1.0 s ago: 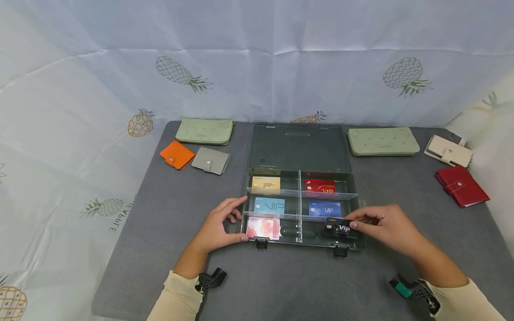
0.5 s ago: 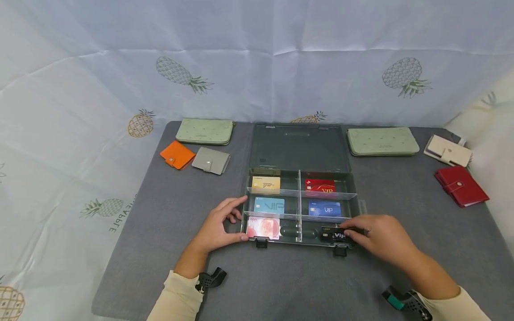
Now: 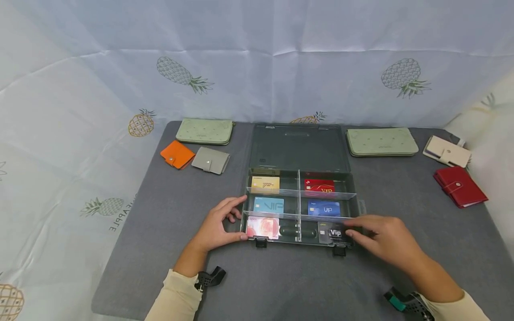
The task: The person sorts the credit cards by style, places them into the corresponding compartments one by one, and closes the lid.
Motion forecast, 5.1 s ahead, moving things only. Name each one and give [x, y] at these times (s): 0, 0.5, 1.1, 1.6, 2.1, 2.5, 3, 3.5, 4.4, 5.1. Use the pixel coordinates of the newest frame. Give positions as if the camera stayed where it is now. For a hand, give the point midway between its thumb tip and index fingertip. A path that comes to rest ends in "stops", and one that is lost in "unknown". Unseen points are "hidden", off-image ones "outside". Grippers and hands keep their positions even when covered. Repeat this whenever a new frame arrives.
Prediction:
black VIP card: [334, 234] [336, 202] stops
translucent gray compartment box with hinged lid: [300, 207] [300, 207] [301, 207] [301, 206] [300, 184] [301, 184] [302, 184] [303, 179] stops
left hand: [246, 218] [246, 211] [249, 159] [253, 154] [254, 133] [248, 149] [250, 182] [254, 189] [263, 205] [261, 205]
right hand: [349, 232] [366, 202] [355, 164] [350, 161] [359, 141] [369, 158] [362, 190] [358, 195] [293, 209] [273, 207]

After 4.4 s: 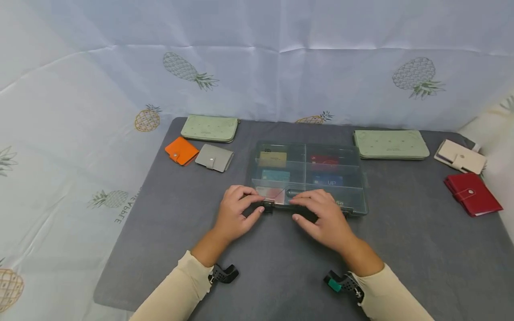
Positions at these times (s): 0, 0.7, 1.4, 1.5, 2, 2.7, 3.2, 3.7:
left hand: [264, 205] [262, 205] [264, 204] [264, 205] [310, 218] [343, 220] [343, 215] [345, 213]
right hand: [294, 210] [274, 207] [275, 205] [276, 207] [333, 216] [352, 219] [352, 217] [354, 214]

